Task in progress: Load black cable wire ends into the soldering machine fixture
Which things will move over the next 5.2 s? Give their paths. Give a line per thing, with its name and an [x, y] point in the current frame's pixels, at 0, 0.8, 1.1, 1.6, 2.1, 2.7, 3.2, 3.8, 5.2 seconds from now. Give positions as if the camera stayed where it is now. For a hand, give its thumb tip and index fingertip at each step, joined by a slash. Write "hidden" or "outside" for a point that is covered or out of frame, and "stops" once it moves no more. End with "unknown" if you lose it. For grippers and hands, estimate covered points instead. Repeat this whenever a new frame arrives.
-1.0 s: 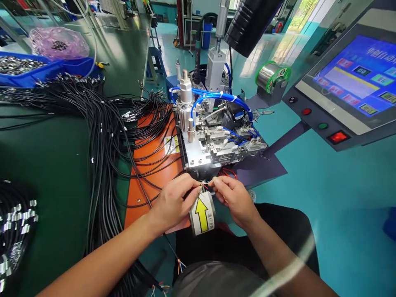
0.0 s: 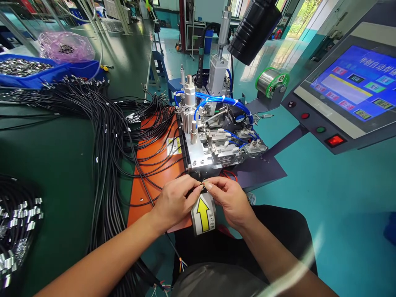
left hand: [201, 187]/[200, 191] [203, 189]/[204, 190] [203, 190]/[203, 191] [203, 190]/[202, 191] [202, 190]/[202, 191] [202, 190]/[202, 191] [203, 191]/[202, 192] [194, 189]/[203, 187] [190, 189]/[201, 189]

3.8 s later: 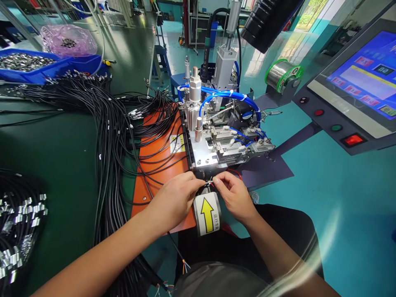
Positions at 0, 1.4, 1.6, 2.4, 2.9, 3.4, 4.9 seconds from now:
right hand: [215, 179]/[214, 184] [214, 178]/[212, 183] [214, 178]/[212, 184] [214, 178]/[212, 184] [214, 180]/[212, 184] [213, 179]/[212, 184] [213, 184]/[211, 192]

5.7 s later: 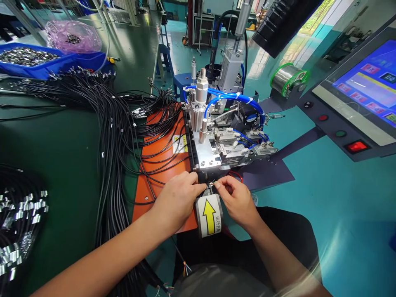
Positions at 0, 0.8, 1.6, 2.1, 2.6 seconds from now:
black cable with stripped wire ends: [209, 186] [206, 185] [198, 189] hidden hidden
black cable with stripped wire ends: [150, 187] [150, 187] [150, 187] [183, 262] [194, 237]
left hand: [197, 191]/[205, 191] [192, 191]/[196, 195] [187, 204]/[202, 199] unknown
right hand: [218, 182]/[217, 188] [215, 178]/[215, 187] [194, 253]/[198, 257] [173, 279]/[180, 264] [192, 244]/[196, 257]

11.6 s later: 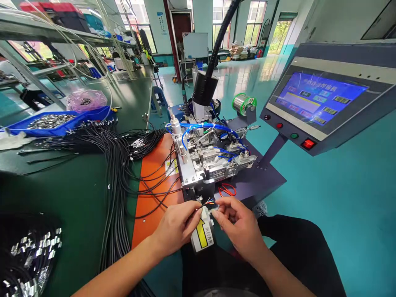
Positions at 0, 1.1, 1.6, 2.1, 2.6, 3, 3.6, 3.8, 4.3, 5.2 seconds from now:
left hand: [202, 213]/[203, 215] [202, 214]/[206, 214] [202, 214]/[205, 214] [199, 211]/[202, 211] [201, 211]/[203, 212] [201, 211]/[203, 212] [200, 210]/[203, 212] [200, 210]/[203, 212] [200, 210]/[203, 213] [198, 206]/[199, 213]
right hand: [216, 212]/[215, 204] [215, 210]/[211, 209] [210, 210]/[208, 211] [205, 211]/[202, 212] [209, 199]/[211, 210] [208, 201]/[209, 210] [208, 201]/[207, 206] [209, 200]/[207, 206] [208, 197]/[207, 207] [212, 193]/[209, 200]

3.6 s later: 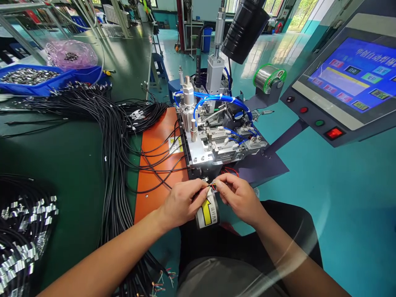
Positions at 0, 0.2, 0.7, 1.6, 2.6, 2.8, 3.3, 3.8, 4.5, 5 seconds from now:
black cable with stripped wire ends: [209, 186] [209, 185] [209, 185] [207, 182] [206, 183] [206, 181] [203, 180] stops
left hand: [208, 191]/[210, 193] [208, 191]/[210, 193] [208, 191]/[209, 194] [205, 187]/[205, 193] [205, 187]/[206, 192] [203, 188]/[207, 186] [197, 185]/[202, 181] [196, 184]/[201, 181] [194, 182]/[200, 182] [193, 182]/[198, 183]
right hand: [217, 182]/[214, 187] [218, 182]/[215, 188] [217, 179]/[215, 189] [221, 175]/[216, 181] [213, 176]/[216, 188] stops

